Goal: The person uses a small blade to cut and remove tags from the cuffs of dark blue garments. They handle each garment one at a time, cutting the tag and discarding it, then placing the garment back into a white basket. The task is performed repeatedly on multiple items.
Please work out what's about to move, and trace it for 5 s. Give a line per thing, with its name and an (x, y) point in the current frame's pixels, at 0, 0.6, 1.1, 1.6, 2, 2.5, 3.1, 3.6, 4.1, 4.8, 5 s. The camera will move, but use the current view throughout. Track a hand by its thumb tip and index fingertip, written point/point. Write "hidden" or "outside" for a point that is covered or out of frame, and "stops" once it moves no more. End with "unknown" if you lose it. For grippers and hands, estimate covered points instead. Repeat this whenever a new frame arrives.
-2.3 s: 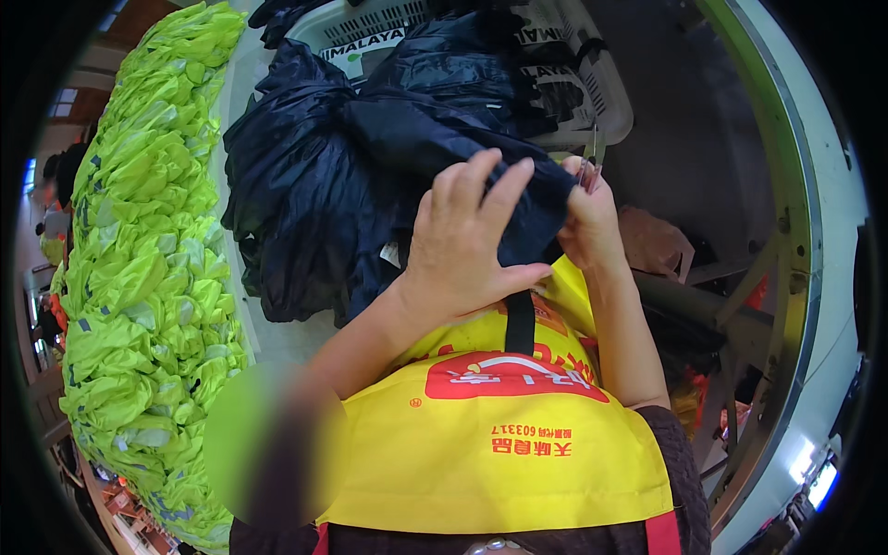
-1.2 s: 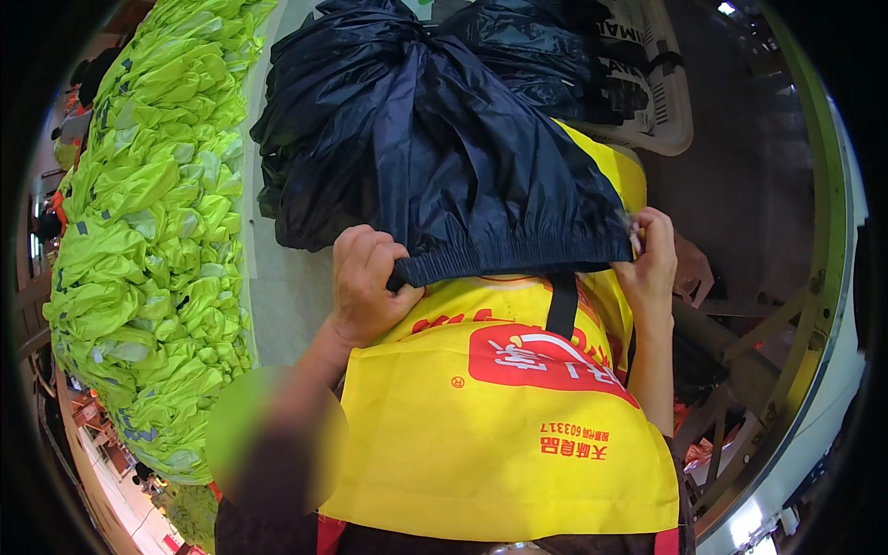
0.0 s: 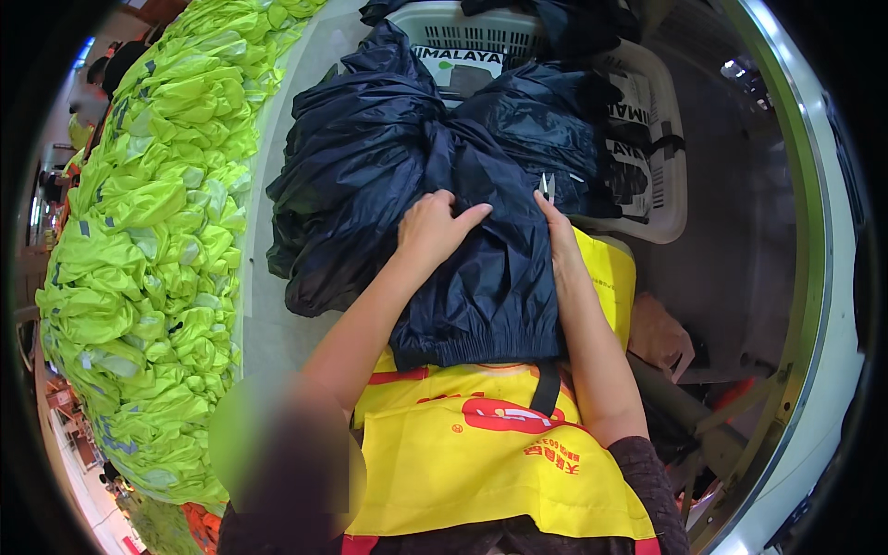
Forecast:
small metal thread snips: (548, 189) (552, 173) (502, 173) (544, 187) (581, 321) (655, 250) (652, 274) (667, 282) (591, 336) (623, 320) (631, 315)
dark blue elastic-waist pants: (483, 250) (490, 244) (481, 254) (483, 248) (488, 257) (578, 189) (576, 211) (578, 219) (580, 225) (583, 222) (583, 212)
left hand: (476, 209)/(448, 202) (450, 183)/(460, 191) (443, 187)/(458, 187) (425, 183)/(450, 181) (416, 289)/(410, 283) (572, 96)/(595, 89) (592, 225)/(585, 210) (588, 308)/(586, 311) (564, 309)/(565, 315) (548, 319)/(539, 311) (580, 283)/(617, 250)
right hand: (535, 190)/(512, 193) (543, 173)/(550, 164) (482, 192)/(494, 180) (523, 199)/(526, 208) (547, 335)/(567, 332) (624, 236)/(626, 228) (645, 259)/(643, 271) (655, 271)/(648, 275) (602, 326)/(579, 347) (660, 323)/(647, 324) (604, 314)/(619, 312)

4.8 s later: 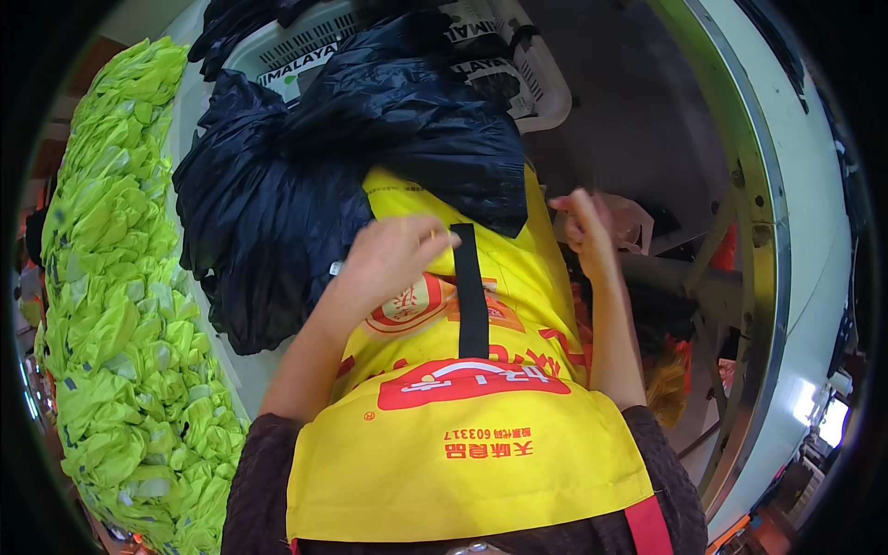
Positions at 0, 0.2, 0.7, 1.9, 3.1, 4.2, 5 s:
small metal thread snips: (528, 210) (536, 202) (509, 168) (476, 113) (512, 185) (444, 281) (444, 255)
dark blue elastic-waist pants: (430, 139) (425, 130) (206, 193) (234, 235) stops
dark blue elastic-waist pants: (356, 82) (356, 82) (356, 82) (369, 88) (379, 174) (368, 240) (356, 244)
left hand: (442, 247)/(435, 243) (460, 196)/(473, 144) (147, 279)/(152, 264) (418, 98)/(413, 78) (457, 203)/(457, 214) (351, 321)/(352, 322) (399, 321)/(399, 312)
right hand: (572, 195)/(564, 204) (504, 215)/(522, 205) (486, 180)/(487, 186) (458, 124)/(451, 121) (493, 201)/(488, 205) (435, 290)/(425, 272) (419, 292)/(419, 287)

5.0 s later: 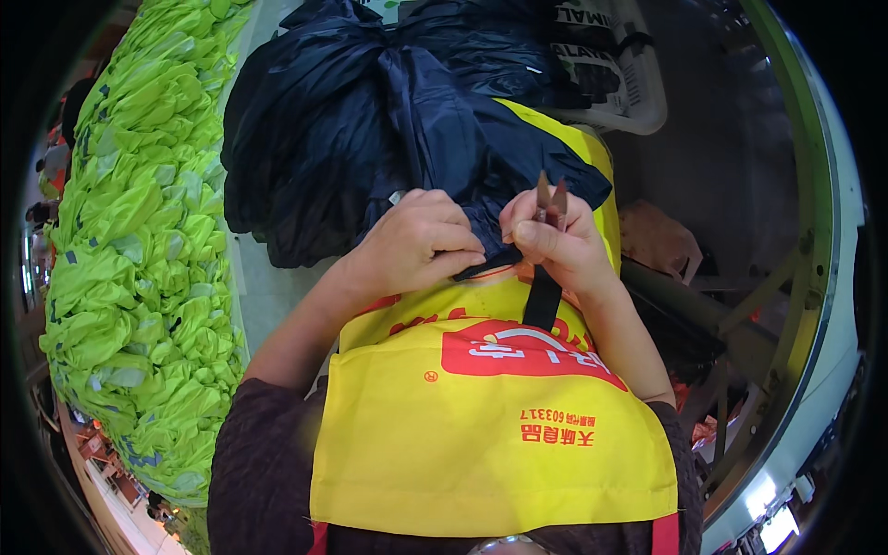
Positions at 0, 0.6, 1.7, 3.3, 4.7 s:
small metal thread snips: (551, 203) hidden (543, 196) (528, 99) (586, 186)
dark blue elastic-waist pants: (465, 160) (476, 171) (485, 159) (467, 149) (460, 172)
left hand: (467, 259)/(471, 250) (452, 234)/(454, 230) (413, 95)/(412, 112) (335, 202)/(332, 146) (364, 138)/(361, 142)
right hand: (515, 231)/(513, 227) (631, 171)/(636, 157) (524, 204)/(535, 191) (494, 100)/(520, 104) (560, 200)/(578, 192)

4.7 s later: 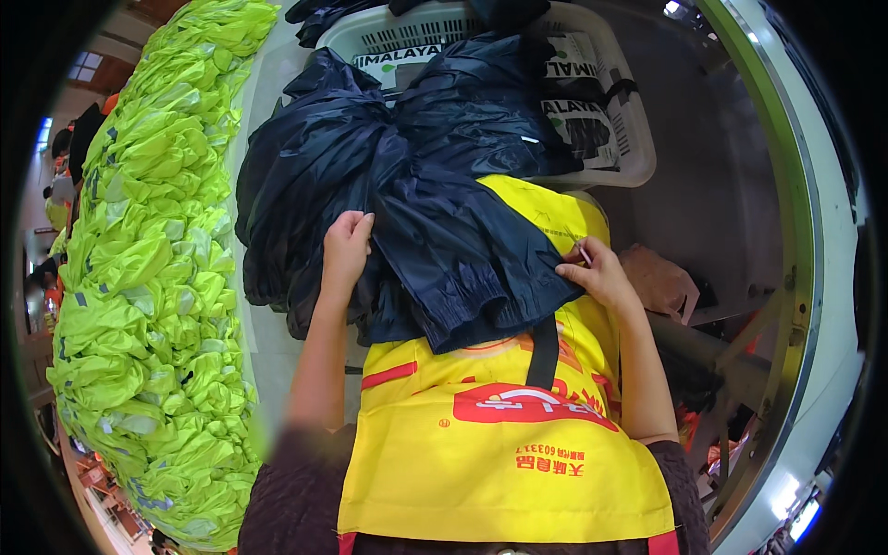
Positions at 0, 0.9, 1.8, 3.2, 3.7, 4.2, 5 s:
small metal thread snips: (581, 253) (627, 208) (555, 195) (575, 172) (554, 141) (582, 145) (553, 189)
dark blue elastic-waist pants: (465, 250) (480, 255) (459, 214) (479, 238) (486, 232) (491, 235) (482, 230)
left hand: (374, 219)/(371, 222) (420, 225)/(424, 237) (494, 301)/(462, 252) (469, 262)/(480, 265) (497, 277)/(500, 268) (498, 281)/(488, 283) (500, 214)/(505, 206)
right hand: (558, 268)/(574, 258) (592, 223)/(603, 215) (525, 192)/(535, 202) (545, 196)/(550, 203) (521, 161)/(532, 169) (533, 149)/(550, 154) (517, 222)/(509, 181)

